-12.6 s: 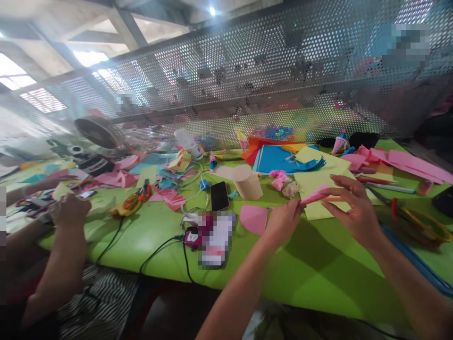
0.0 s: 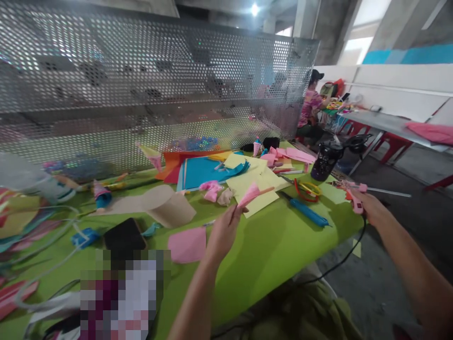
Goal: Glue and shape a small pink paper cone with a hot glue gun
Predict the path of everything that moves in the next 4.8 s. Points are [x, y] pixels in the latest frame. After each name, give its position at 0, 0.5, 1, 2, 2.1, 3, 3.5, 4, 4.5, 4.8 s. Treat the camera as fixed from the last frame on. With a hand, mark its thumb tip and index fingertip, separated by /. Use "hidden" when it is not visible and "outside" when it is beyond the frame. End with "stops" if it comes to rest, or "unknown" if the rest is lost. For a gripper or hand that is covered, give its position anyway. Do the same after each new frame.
small pink paper cone: [248, 196] [250, 198] [253, 197] [257, 200] stops
left hand: [241, 207]/[246, 212] [242, 206]/[249, 213] [243, 207]/[251, 214] [247, 211]/[252, 217] [247, 211]/[252, 217] [248, 214]/[250, 219] stops

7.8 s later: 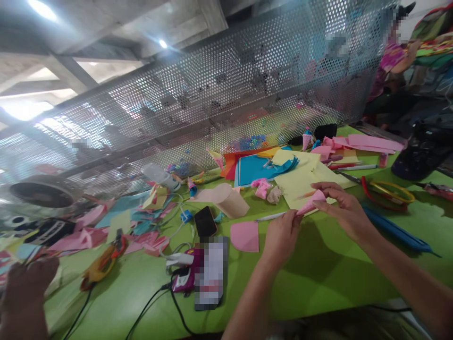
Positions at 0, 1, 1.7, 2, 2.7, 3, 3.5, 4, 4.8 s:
small pink paper cone: [313, 201] [313, 201] [303, 203] [295, 207] [296, 224] [301, 229] [302, 216] stops
left hand: [297, 216]/[298, 221] [297, 216]/[299, 220] [299, 212]/[297, 196] [295, 207]/[299, 200] [301, 220]/[310, 219] [306, 227]/[316, 226] [314, 232]/[304, 214] [309, 223]/[304, 217] [309, 221]/[305, 217]
right hand: [314, 201]/[312, 201] [314, 202]/[312, 202] [309, 203]/[307, 197] [301, 211]/[297, 205] [310, 209]/[304, 204] [308, 213]/[303, 208] [311, 208]/[308, 205] [310, 207]/[308, 205] outside

